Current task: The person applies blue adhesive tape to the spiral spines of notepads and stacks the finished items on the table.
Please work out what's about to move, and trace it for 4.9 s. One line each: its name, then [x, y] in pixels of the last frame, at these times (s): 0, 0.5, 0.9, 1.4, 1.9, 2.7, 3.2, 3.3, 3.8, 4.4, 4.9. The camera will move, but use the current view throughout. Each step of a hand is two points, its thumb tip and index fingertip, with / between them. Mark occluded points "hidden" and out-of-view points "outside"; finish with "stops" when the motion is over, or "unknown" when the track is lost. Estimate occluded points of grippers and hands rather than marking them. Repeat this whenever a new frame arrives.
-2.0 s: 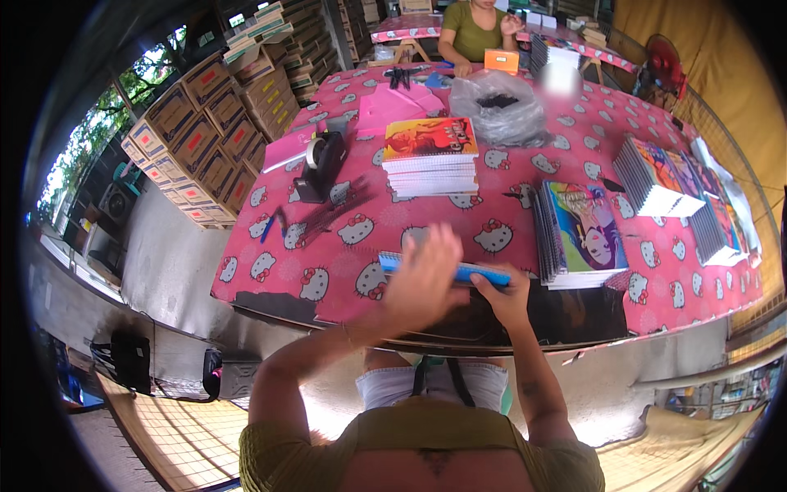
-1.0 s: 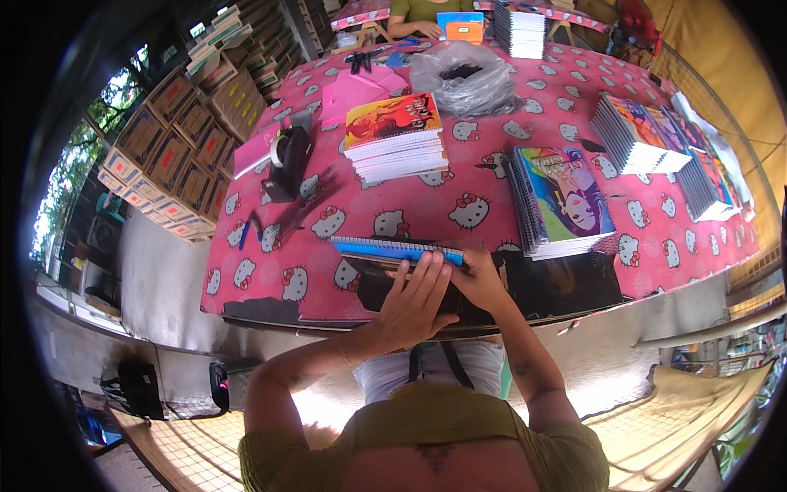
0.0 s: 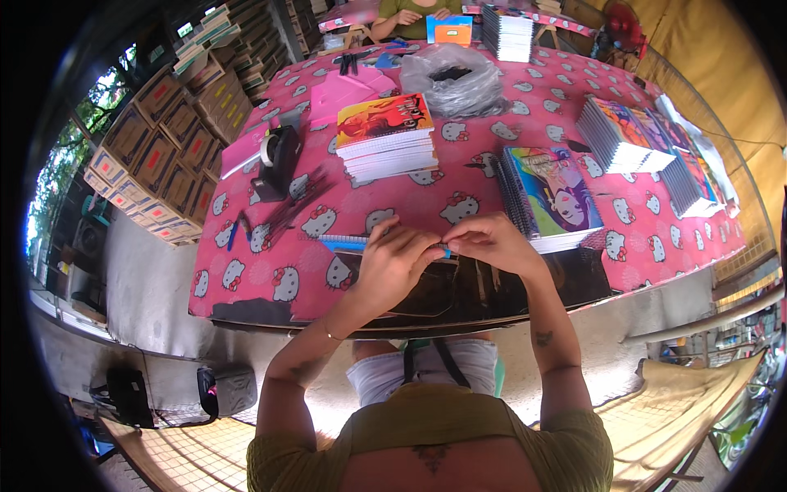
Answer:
purple-cover notebook with blue back: [384, 247] [401, 239] [553, 186] [556, 191] [561, 187] [551, 183] stops
orange Glam Girl notebook with blue back: [384, 119] [384, 119] [384, 119] [384, 119] [384, 119] [437, 221] [406, 247] [408, 249] [429, 242] stops
black spiral binding coil: hidden hidden hidden hidden hidden hidden hidden hidden [296, 202] [312, 256] [315, 253]
left hand: [440, 254]/[433, 242] [413, 234]/[426, 213] [519, 200]/[541, 199] [550, 142]/[538, 136] [520, 122]/[512, 103] [406, 209]/[425, 190] [381, 250]/[392, 227] [366, 254]/[364, 224] [307, 204]/[298, 192] [345, 252]/[343, 239] [350, 248]/[344, 242]
right hand: [452, 247]/[449, 242] [478, 235]/[489, 210] [577, 232]/[595, 211] [550, 232]/[562, 215] [538, 216]/[542, 211] [463, 250]/[474, 227] [433, 266]/[447, 231] [429, 265]/[448, 227] [452, 250]/[468, 216] [368, 243]/[369, 235] [368, 245]/[369, 239]

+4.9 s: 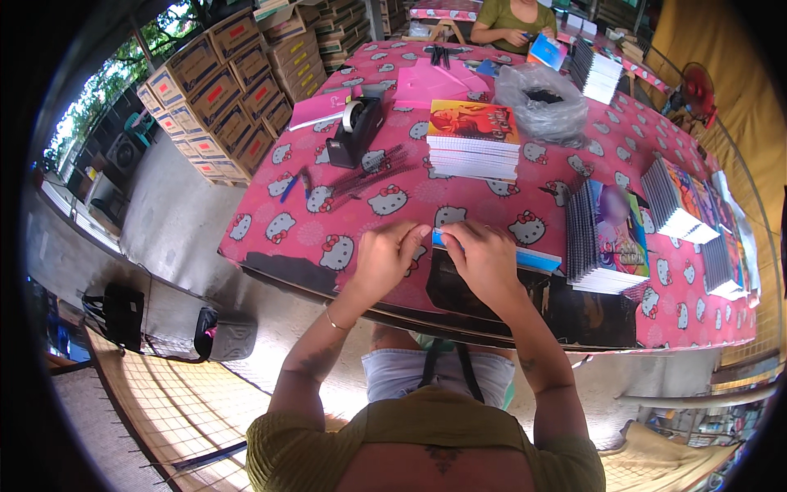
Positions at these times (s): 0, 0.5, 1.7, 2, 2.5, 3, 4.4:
orange Glam Girl notebook with blue back: [497, 251] [497, 250] [488, 248] [498, 253] [476, 249] [467, 247] [474, 247]
black spiral binding coil: [387, 230] [395, 228] [429, 224] [432, 227] [451, 233] [463, 235] [471, 237]
left hand: [426, 235]/[420, 228] [440, 242]/[442, 224] [475, 285]/[471, 236] [488, 261]/[479, 208] [491, 281]/[490, 231] [496, 300]/[488, 244] [507, 260]/[507, 250]
right hand: [447, 237]/[449, 232] [456, 240]/[458, 230] [498, 249]/[491, 235] [521, 268]/[531, 240] [503, 260]/[507, 250] [497, 264]/[494, 250] [525, 264]/[528, 256]

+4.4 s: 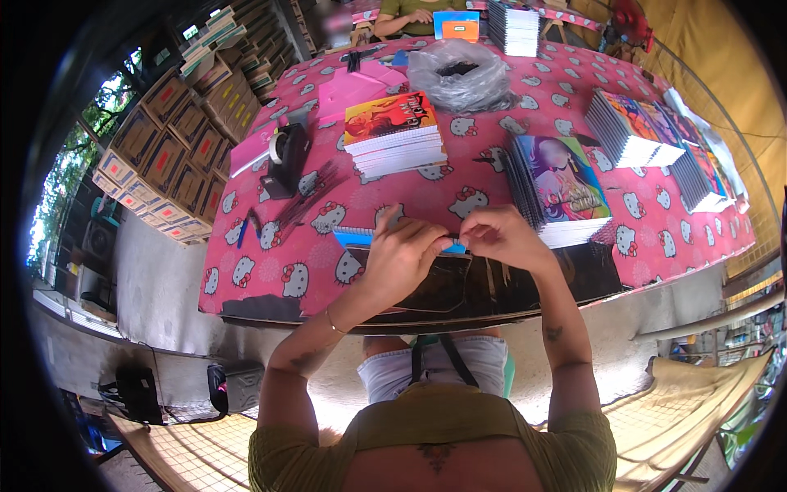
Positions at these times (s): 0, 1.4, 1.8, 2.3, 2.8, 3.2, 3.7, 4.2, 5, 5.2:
orange Glam Girl notebook with blue back: [401, 242] [562, 173] stops
orange Glam Girl notebook with blue back: [389, 118] [388, 115] [395, 122] [428, 214] [408, 241] [435, 238] [419, 239] stops
black spiral binding coil: hidden hidden hidden hidden hidden hidden [309, 193] [324, 256] [329, 239] [341, 244]
left hand: [443, 244]/[441, 234] [387, 134]/[384, 119] [381, 129]/[384, 119] [403, 202]/[412, 183] [386, 243]/[393, 221] [348, 227]/[348, 211] [335, 189]/[330, 175] [358, 253]/[355, 245] [389, 243]/[371, 214] [410, 284]/[375, 242]
right hand: [464, 243]/[466, 234] [528, 216]/[542, 186] [501, 215]/[529, 174] [467, 237]/[472, 216] [454, 254]/[463, 217] [465, 246]/[474, 222] [396, 255]/[395, 229] [376, 243]/[375, 233] [405, 239]/[403, 230] [403, 239]/[396, 229]

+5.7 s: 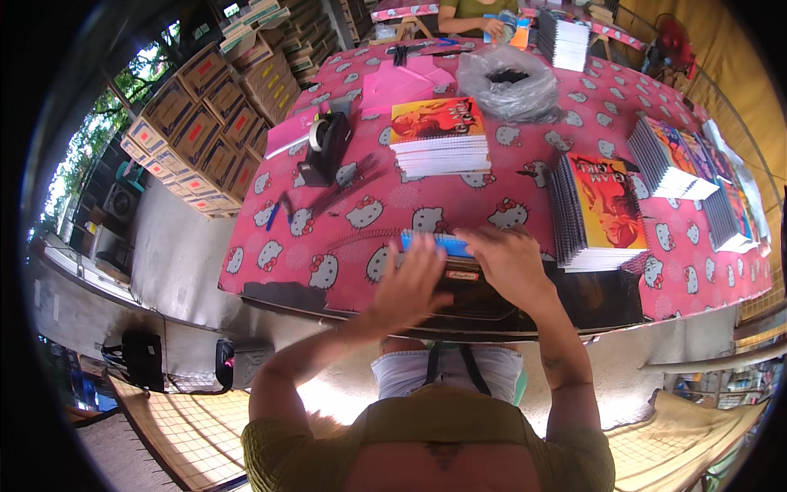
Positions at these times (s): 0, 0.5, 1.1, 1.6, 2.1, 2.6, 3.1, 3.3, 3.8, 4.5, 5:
orange Glam Girl notebook with blue back: [465, 246] [467, 246] [460, 249] [450, 250] [444, 247] [448, 247] [449, 247] [470, 234] [605, 199] stops
orange Glam Girl notebook with blue back: [437, 119] [437, 119] [437, 119] [437, 119] [437, 119] [437, 119] [437, 119] [437, 119] [437, 119] [439, 128] [480, 238]
black spiral binding coil: [400, 232] [412, 230] [434, 238] [443, 242] [441, 239] [444, 240] [446, 239] hidden hidden hidden hidden
left hand: [446, 279]/[428, 228] [458, 290]/[448, 242] [469, 295]/[466, 247] [484, 299]/[481, 248] [487, 295]/[483, 242] [490, 255]/[489, 242] [483, 260]/[483, 249] [457, 223]/[472, 208] [566, 213]/[588, 217] [421, 138]/[426, 124] [453, 226]/[464, 208]
right hand: [473, 251]/[461, 233] [484, 259]/[481, 222] [486, 256]/[497, 242] [488, 261]/[491, 243] [483, 264]/[476, 251] [502, 262]/[497, 246] [502, 256]/[511, 249] [587, 245]/[596, 228] [629, 248]/[640, 229] [577, 255]/[602, 219] [498, 267]/[507, 247]

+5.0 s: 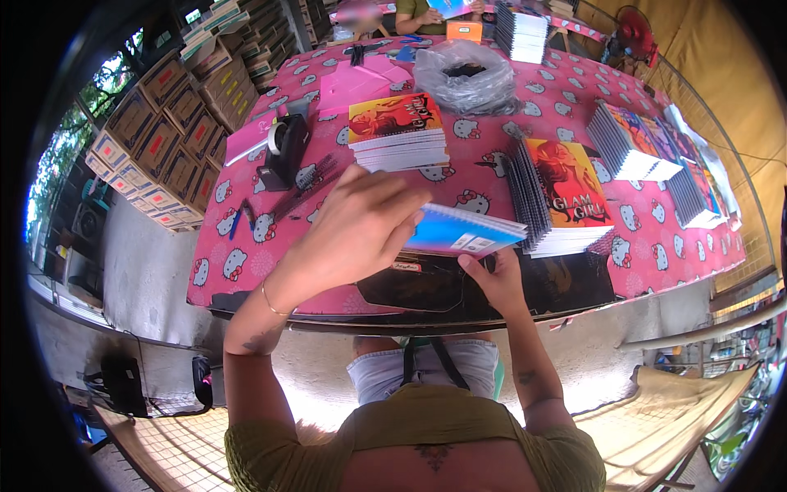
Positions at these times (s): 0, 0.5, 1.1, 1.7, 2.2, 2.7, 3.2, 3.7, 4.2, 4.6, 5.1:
orange Glam Girl notebook with blue back: [443, 229] [428, 237] [442, 237] [439, 235] [440, 236] [439, 233] [445, 236] [443, 235] [436, 241] [435, 239] [421, 239]
black notebook holder stand: [409, 278] [420, 272] [433, 278] stops
black spiral binding coil: hidden hidden [315, 194] [328, 235] [332, 231] [339, 227] [353, 228] [373, 226] [383, 229] [400, 227] [408, 227]
left hand: [413, 218]/[424, 199] [352, 217]/[347, 202] [342, 184]/[340, 176] [365, 237]/[365, 225] [372, 233]/[368, 218] [384, 234]/[383, 221] [415, 260]/[383, 208] [417, 246]/[394, 187] [424, 249]/[407, 195] [441, 269]/[429, 216] [444, 278]/[443, 226]
right hand: [463, 258]/[470, 237] [458, 254]/[471, 233] [408, 242]/[407, 220] [394, 231]/[398, 225] [396, 235]/[392, 225] [408, 234]/[408, 224] [420, 235]/[413, 224] [442, 242]/[429, 225] [440, 247]/[432, 216] [466, 245]/[476, 224] [460, 251]/[457, 237]

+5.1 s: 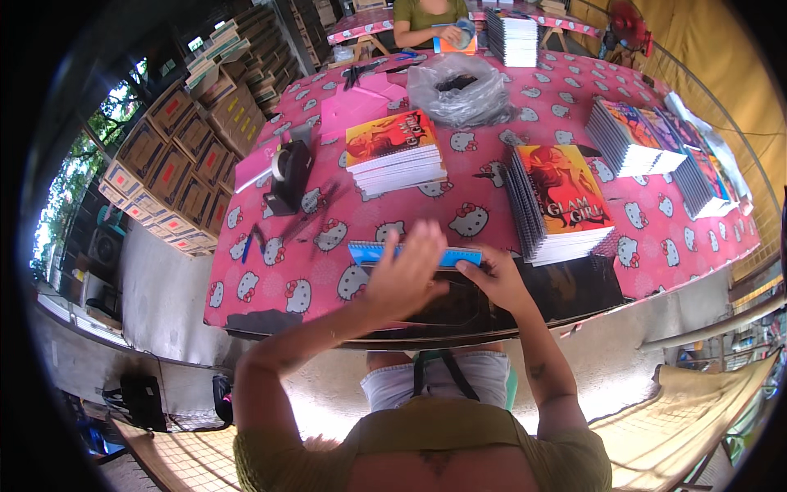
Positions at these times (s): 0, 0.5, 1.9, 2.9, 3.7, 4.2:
orange Glam Girl notebook with blue back: [416, 256] [408, 258] [462, 211] [564, 183] stops
orange Glam Girl notebook with blue back: [389, 138] [389, 138] [389, 138] [386, 137] [385, 137] [447, 234]
left hand: [442, 292]/[437, 241] [448, 285]/[439, 234] [467, 200]/[469, 158] [403, 145]/[403, 129] [379, 161]/[377, 154] [413, 218]/[415, 202]
right hand: [457, 264]/[453, 251] [450, 270]/[448, 259] [476, 304]/[523, 216] [530, 226]/[543, 197] [473, 251]/[474, 224] [478, 263]/[484, 244]

